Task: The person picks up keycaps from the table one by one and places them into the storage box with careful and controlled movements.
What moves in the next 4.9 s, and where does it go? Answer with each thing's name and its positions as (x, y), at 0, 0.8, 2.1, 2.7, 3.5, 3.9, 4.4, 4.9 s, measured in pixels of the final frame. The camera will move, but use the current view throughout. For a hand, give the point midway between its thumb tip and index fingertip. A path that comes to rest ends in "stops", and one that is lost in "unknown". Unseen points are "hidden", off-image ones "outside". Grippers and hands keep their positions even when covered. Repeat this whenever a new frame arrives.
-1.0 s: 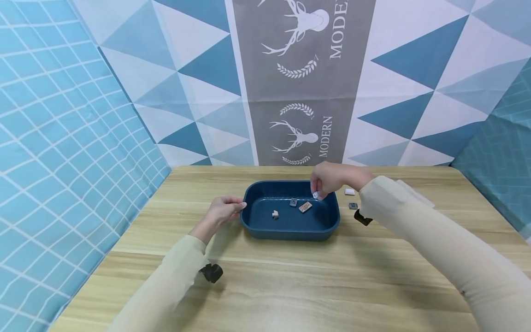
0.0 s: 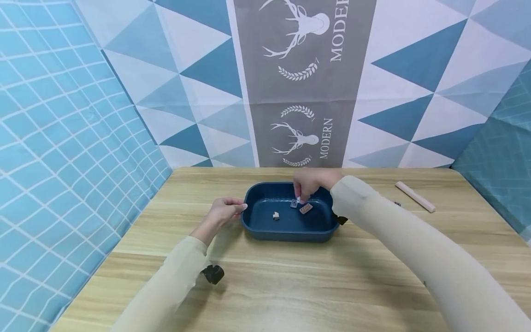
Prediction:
light blue-white keycap: (299, 200) (290, 228) stops
right hand: (296, 202) (305, 200) (330, 196) (346, 199) (366, 207) (367, 212) stops

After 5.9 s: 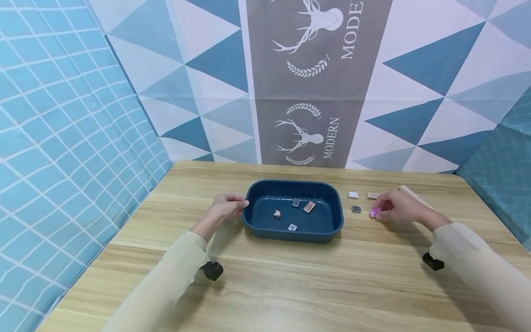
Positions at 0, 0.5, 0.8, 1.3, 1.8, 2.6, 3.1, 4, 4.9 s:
pink keycap: (375, 212) (373, 209) (371, 210) (370, 209) (371, 209) (371, 209) (367, 209) (362, 207) (357, 199)
right hand: (373, 216) (371, 213) (370, 213) (372, 211) (371, 212) (370, 212) (368, 212) (363, 210) (357, 202)

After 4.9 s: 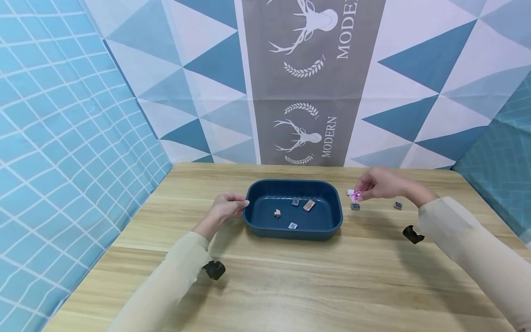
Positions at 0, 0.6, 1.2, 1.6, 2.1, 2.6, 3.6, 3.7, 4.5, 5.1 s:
pink keycap: (355, 196) (351, 191) (338, 187) (330, 186) (320, 186) (310, 186) (326, 219) stops
right hand: (355, 199) (350, 194) (338, 190) (329, 188) (319, 186) (308, 186) (313, 186) (318, 185) (338, 189) (347, 195)

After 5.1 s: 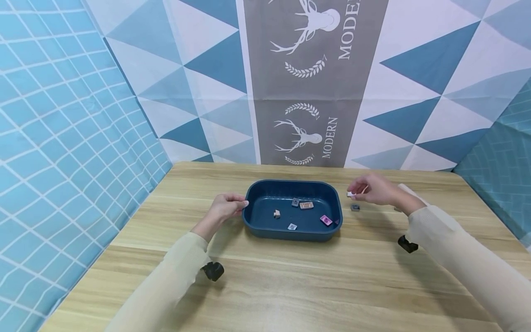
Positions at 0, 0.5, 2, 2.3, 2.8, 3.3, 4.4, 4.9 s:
dark gray-blue keycap: (355, 207) (355, 207) (354, 208) (355, 206) (357, 203) (354, 203) (352, 199) (352, 197)
right hand: (348, 196) (351, 201) (354, 209) (356, 207) (356, 205) (353, 205) (351, 201) (349, 200)

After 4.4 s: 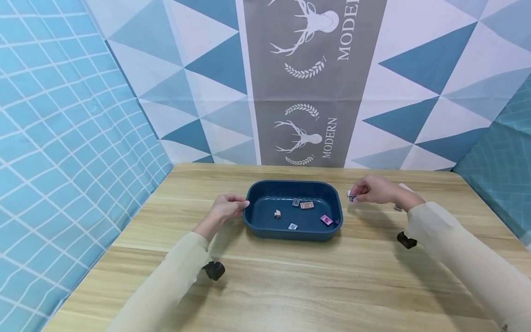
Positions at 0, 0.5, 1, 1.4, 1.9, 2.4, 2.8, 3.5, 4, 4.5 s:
dark gray-blue keycap: (352, 198) (352, 196) (351, 194) (349, 193) (344, 192) (340, 189) (335, 188) (324, 190) (315, 191) (306, 195)
right hand: (351, 201) (349, 199) (349, 197) (347, 196) (343, 196) (338, 193) (334, 191) (323, 191) (314, 192) (305, 198)

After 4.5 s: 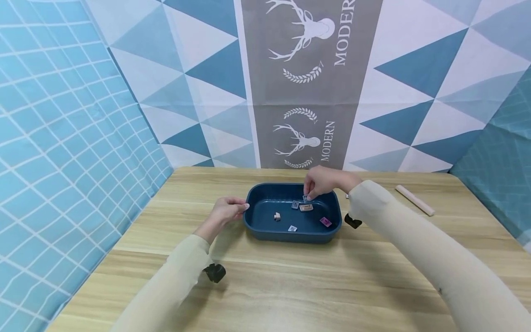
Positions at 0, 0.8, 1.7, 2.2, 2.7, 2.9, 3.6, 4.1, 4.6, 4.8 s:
dark gray-blue keycap: (305, 197) (304, 212) (306, 217) stops
right hand: (304, 199) (301, 212) (315, 206) (324, 199) (339, 196) (344, 196) (370, 194) (383, 196) (390, 201) (394, 204)

